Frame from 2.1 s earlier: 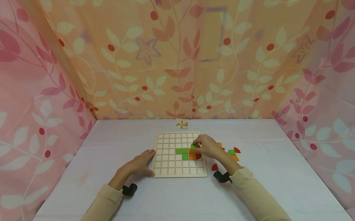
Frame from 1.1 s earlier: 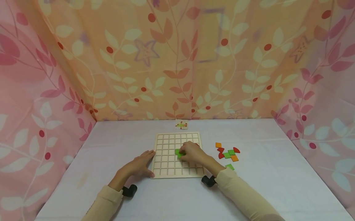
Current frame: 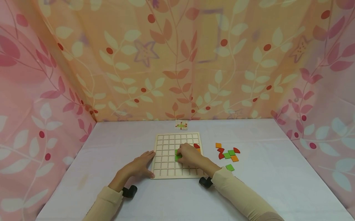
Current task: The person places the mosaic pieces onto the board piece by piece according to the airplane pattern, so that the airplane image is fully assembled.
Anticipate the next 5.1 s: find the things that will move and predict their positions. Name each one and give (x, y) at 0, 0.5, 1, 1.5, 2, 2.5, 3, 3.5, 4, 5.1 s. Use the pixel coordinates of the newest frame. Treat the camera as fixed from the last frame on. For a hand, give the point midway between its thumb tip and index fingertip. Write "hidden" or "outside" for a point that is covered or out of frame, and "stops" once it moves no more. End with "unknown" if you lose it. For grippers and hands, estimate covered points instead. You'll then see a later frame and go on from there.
right hand: (177, 160) (177, 160) (176, 159) (177, 157) (195, 149) (215, 145) (227, 149) (231, 154) stops

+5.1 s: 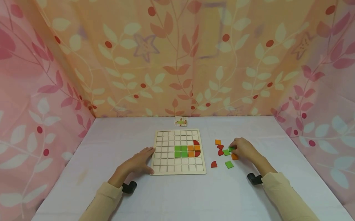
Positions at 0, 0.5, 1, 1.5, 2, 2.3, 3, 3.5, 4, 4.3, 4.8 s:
green square mosaic tile: (231, 149) (231, 149) (231, 149) (231, 149) (228, 143) (218, 140) (192, 139) (179, 142) (172, 146) stops
right hand: (231, 151) (231, 151) (231, 152) (231, 152) (227, 146) (217, 142) (191, 140) (177, 144) (171, 148) stops

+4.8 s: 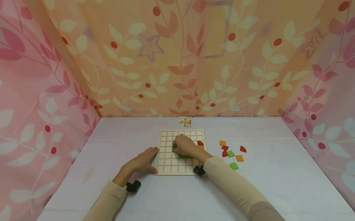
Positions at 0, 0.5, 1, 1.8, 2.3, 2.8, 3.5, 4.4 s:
right hand: (173, 151) (173, 150) (180, 148) (205, 147) (221, 152) (229, 155) stops

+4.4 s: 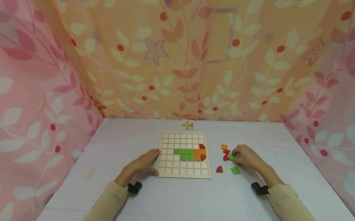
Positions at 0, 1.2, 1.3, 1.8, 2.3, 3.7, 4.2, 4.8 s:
green square mosaic tile: (232, 157) (212, 149) (211, 148) (201, 146) (193, 147) (178, 155) (176, 157) (176, 157)
right hand: (233, 160) (212, 150) (210, 150) (201, 148) (192, 149) (177, 157) (175, 159) (175, 160)

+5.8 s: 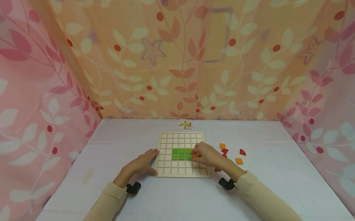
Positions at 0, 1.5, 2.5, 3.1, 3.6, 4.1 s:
green square mosaic tile: hidden (233, 169) (233, 169) (233, 169) (227, 165) (215, 156)
right hand: (191, 159) (231, 172) (233, 172) (232, 172) (227, 167) (214, 159)

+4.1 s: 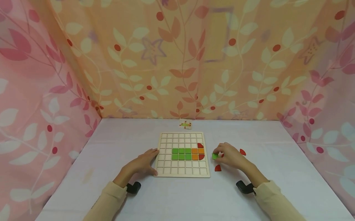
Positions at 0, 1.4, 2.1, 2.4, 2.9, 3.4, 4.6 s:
green square mosaic tile: (215, 156) (176, 151) (168, 157) (168, 157) (168, 157) (168, 157) hidden
right hand: (214, 159) (174, 155) (166, 158) (166, 158) (166, 158) (166, 158) (180, 151)

